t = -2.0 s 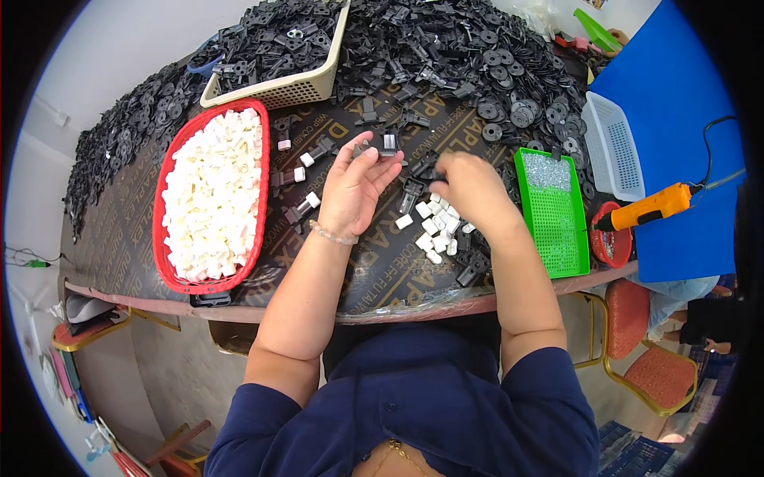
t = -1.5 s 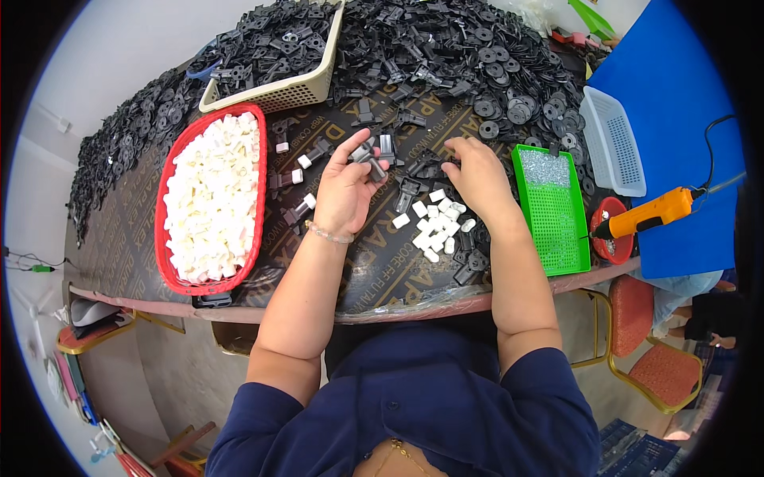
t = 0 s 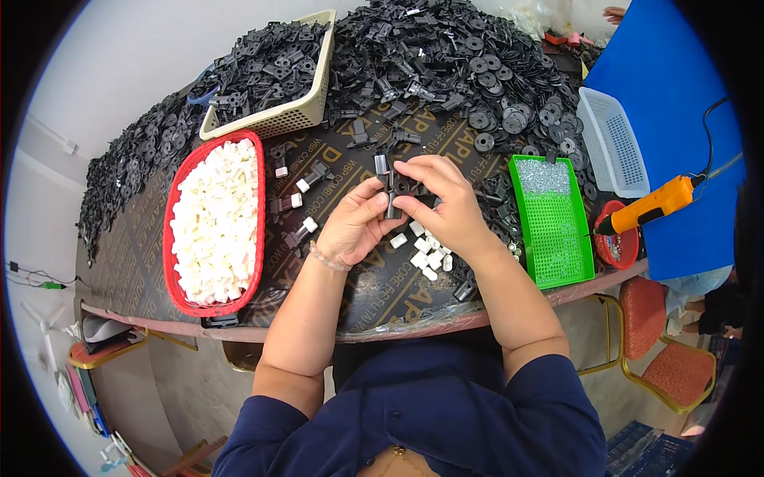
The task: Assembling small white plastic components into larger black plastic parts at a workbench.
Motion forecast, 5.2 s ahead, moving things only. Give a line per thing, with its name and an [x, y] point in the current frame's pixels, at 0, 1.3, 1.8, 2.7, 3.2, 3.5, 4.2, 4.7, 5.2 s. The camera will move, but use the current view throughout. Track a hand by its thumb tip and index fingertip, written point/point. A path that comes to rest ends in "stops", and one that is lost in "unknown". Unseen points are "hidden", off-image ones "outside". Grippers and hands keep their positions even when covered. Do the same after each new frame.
black plastic stem bracket: [388, 194] [369, 175] [377, 183] [385, 180] [336, 175] [316, 173] stops
black plastic plate with holes: [395, 185] [372, 166] [361, 173] [383, 167] [337, 176] [318, 180] stops
small white plastic cap: hidden hidden [408, 188] [397, 197] [336, 171] [311, 161] stops
black plastic stem bracket: hidden hidden hidden hidden hidden hidden [369, 189] [386, 189] [391, 182]
black plastic plate with holes: hidden hidden hidden hidden hidden hidden [446, 202] [402, 184] [398, 170]
left hand: [381, 194]/[391, 180] [373, 188]/[369, 179] [374, 187]/[359, 165] [378, 187]/[382, 157] [332, 181]/[350, 167] [341, 179]/[351, 167] [355, 171]/[365, 161] [377, 185]/[379, 171] [383, 194]/[378, 164]
right hand: [404, 200]/[403, 164] [413, 216]/[424, 207] [402, 196]/[404, 181] [375, 216]/[378, 154] [317, 180]/[322, 141] [413, 136]/[405, 129] [462, 208]/[458, 198] [418, 193]/[413, 179] [400, 198]/[406, 173]

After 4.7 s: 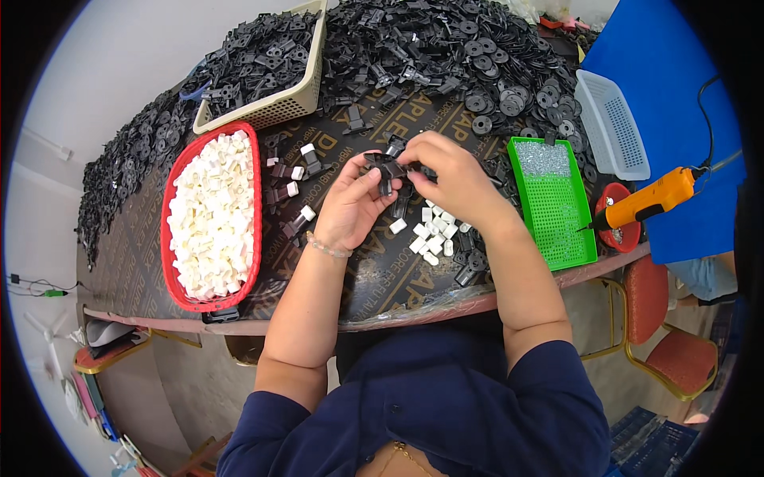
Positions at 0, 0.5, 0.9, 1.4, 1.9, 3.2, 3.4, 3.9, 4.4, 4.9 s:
black plastic stem bracket: [383, 174] [389, 167] [379, 173] [377, 161] [390, 174] [374, 162] [373, 164] [290, 183] [290, 205] [290, 205]
black plastic plate with holes: [400, 168] [395, 154] [375, 158] [378, 149] [399, 160] [355, 161] [364, 161] [286, 172] [298, 197] [298, 197]
small white plastic cap: hidden hidden hidden hidden hidden [391, 166] [388, 167] [288, 196] [281, 213] [281, 213]
black plastic stem bracket: [356, 119] [356, 119] [356, 119] [356, 119] [356, 119] [356, 119] [356, 119] [356, 119] [354, 120] [361, 159]
left hand: [374, 170]/[376, 156] [381, 179]/[374, 148] [368, 170]/[370, 153] [374, 175]/[381, 151] [393, 185]/[394, 173] [376, 171]/[352, 153] [372, 168]/[369, 151] [332, 164]/[359, 159] [344, 166]/[346, 154] [373, 168]/[355, 146]
right hand: [416, 176]/[411, 162] [398, 182]/[403, 157] [392, 195]/[386, 153] [391, 187]/[393, 150] [401, 168]/[405, 163] [387, 173]/[389, 161] [381, 176]/[383, 148] [285, 211]/[288, 158] [360, 131]/[351, 120] [414, 170]/[412, 152]

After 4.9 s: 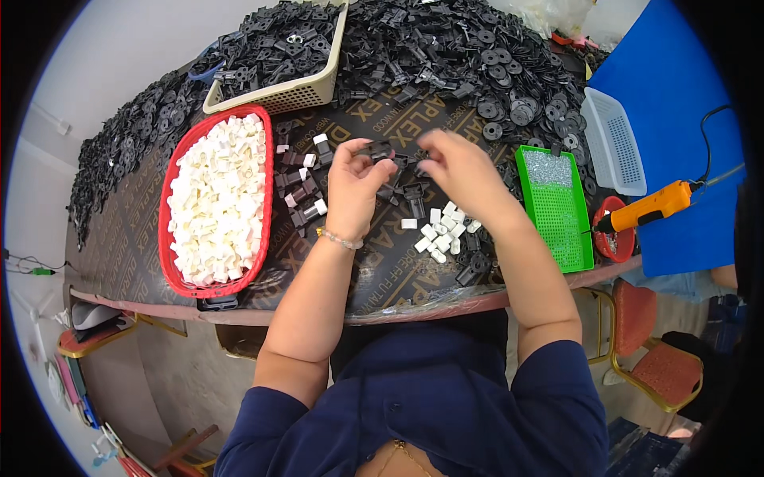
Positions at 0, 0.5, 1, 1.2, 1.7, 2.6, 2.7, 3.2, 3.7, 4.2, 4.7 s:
black plastic stem bracket: [380, 153] [392, 168] [393, 162] [397, 162] [410, 183] [411, 172] [393, 158] [394, 170] [399, 166] [411, 159] [301, 171]
black plastic plate with holes: hidden [465, 176] [426, 162] [433, 164] [423, 173] [422, 164] [399, 145] [390, 157] [380, 156] [408, 148] [303, 155]
small white plastic cap: hidden hidden hidden hidden hidden hidden hidden [416, 180] [413, 178] [416, 173] [294, 186]
left hand: [389, 163]/[372, 139] [383, 160]/[391, 141] [384, 158]/[390, 139] [385, 159]/[392, 145] [403, 173]/[417, 162] [409, 181]/[410, 172] [390, 168]/[393, 160] [389, 173]/[382, 140] [402, 171]/[377, 148] [388, 160]/[395, 155] [339, 152]/[356, 145]
right hand: [429, 168]/[428, 151] [473, 186]/[472, 172] [434, 175]/[432, 147] [431, 181]/[432, 148] [423, 190]/[424, 156] [432, 175]/[436, 152] [422, 195]/[424, 174] [417, 188]/[410, 176] [415, 182]/[411, 169] [411, 175]/[414, 135] [305, 169]/[313, 124]

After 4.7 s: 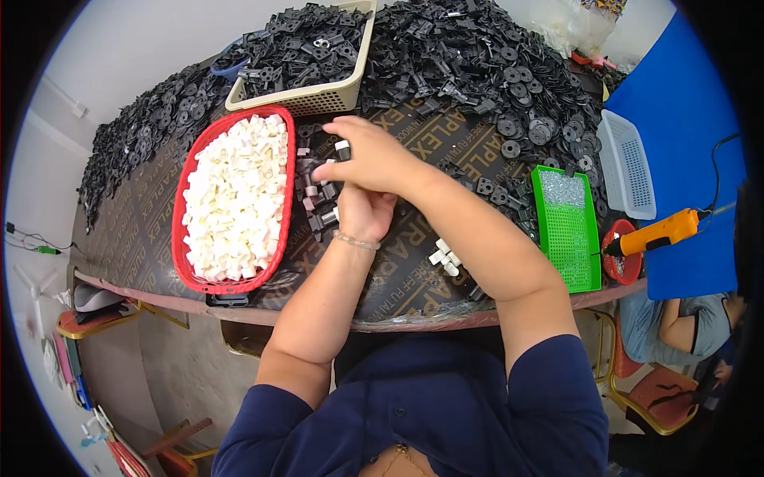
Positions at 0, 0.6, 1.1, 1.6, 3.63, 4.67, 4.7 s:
black plastic stem bracket: hidden [408, 189] [423, 180] [421, 179] [416, 173] [428, 174] [428, 174]
black plastic plate with holes: hidden hidden [483, 186] [472, 185] [388, 166] [397, 168] [398, 168]
left hand: [358, 161]/[375, 154] [405, 205]/[400, 178] [417, 192]/[421, 168] [385, 162]/[408, 158] [408, 176]/[393, 153] [418, 185]/[399, 148] [418, 185]/[400, 148]
right hand: [325, 175]/[334, 131] [479, 179]/[474, 162] [500, 189]/[496, 171] [482, 193]/[475, 175] [444, 181]/[441, 170] [436, 193]/[440, 174] [437, 193]/[440, 173]

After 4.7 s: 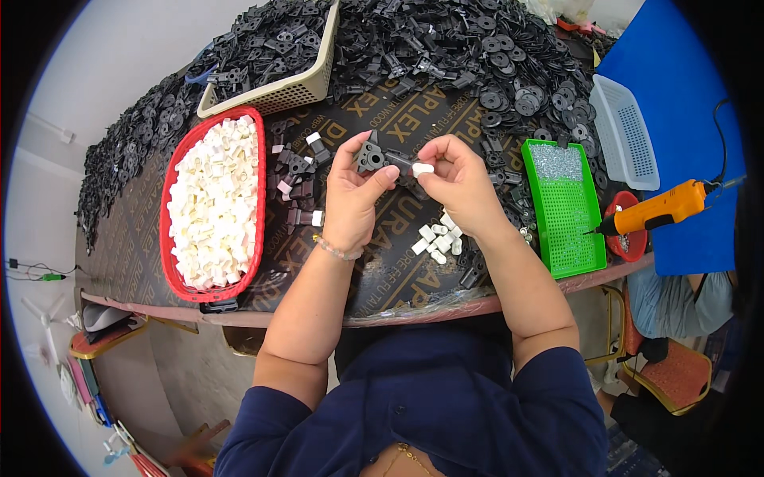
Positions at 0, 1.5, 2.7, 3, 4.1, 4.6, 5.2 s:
black plastic stem bracket: [393, 160] [277, 222] stops
black plastic plate with holes: [370, 155] [275, 209] stops
small white plastic cap: [423, 169] [280, 233] stops
black plastic stem bracket: hidden hidden [405, 172] [405, 174] [413, 178] [386, 165] [395, 164]
black plastic plate with holes: hidden hidden [415, 156] [410, 154] [422, 167] [373, 151] [376, 156]
small white plastic cap: hidden hidden hidden hidden hidden [438, 208] [412, 173]
left hand: [393, 171]/[372, 134] [339, 154]/[355, 141] [399, 170]/[402, 141] [398, 167]/[404, 144] [414, 186]/[415, 178] [383, 164]/[372, 137] [397, 169]/[371, 147]
right hand: [416, 177]/[418, 156] [382, 144]/[385, 119] [416, 170]/[415, 141] [409, 172]/[412, 143] [430, 173]/[434, 173] [448, 209]/[446, 201] [415, 176]/[413, 165]

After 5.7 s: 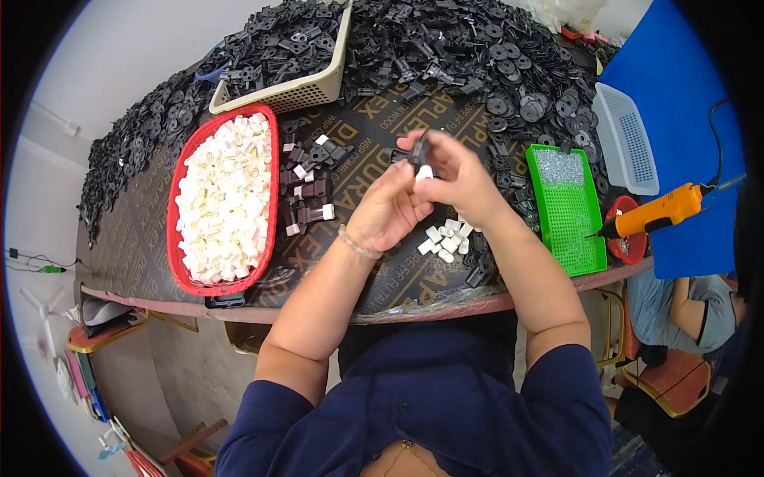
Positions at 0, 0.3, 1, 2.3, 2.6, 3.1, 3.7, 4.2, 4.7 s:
black plastic stem bracket: [420, 161] [327, 176] [297, 197] stops
black plastic plate with holes: [420, 149] [327, 164] [298, 186] stops
small white plastic cap: [424, 174] [321, 189] [296, 211] stops
black plastic stem bracket: hidden hidden [423, 183] [416, 175] [417, 171] [423, 164] [420, 175] [390, 156] [403, 161]
black plastic plate with holes: hidden hidden hidden [440, 163] [432, 157] [435, 155] [434, 167] [384, 141] [383, 156]
small white plastic cap: hidden hidden hidden hidden hidden hidden hidden [470, 208] [425, 169]
left hand: [407, 167]/[420, 156] [372, 159]/[403, 155] [406, 171]/[403, 155] [409, 167]/[412, 151] [407, 167]/[409, 149] [413, 171]/[418, 152] [421, 187]/[420, 171] [389, 163]/[387, 153] [399, 166]/[384, 144]
right hand: [416, 186]/[409, 135] [324, 199]/[329, 148] [492, 164]/[493, 151] [431, 179]/[430, 147] [435, 172]/[438, 133] [432, 176]/[434, 141] [437, 176]/[437, 167] [476, 210]/[475, 199] [422, 174]/[417, 155]

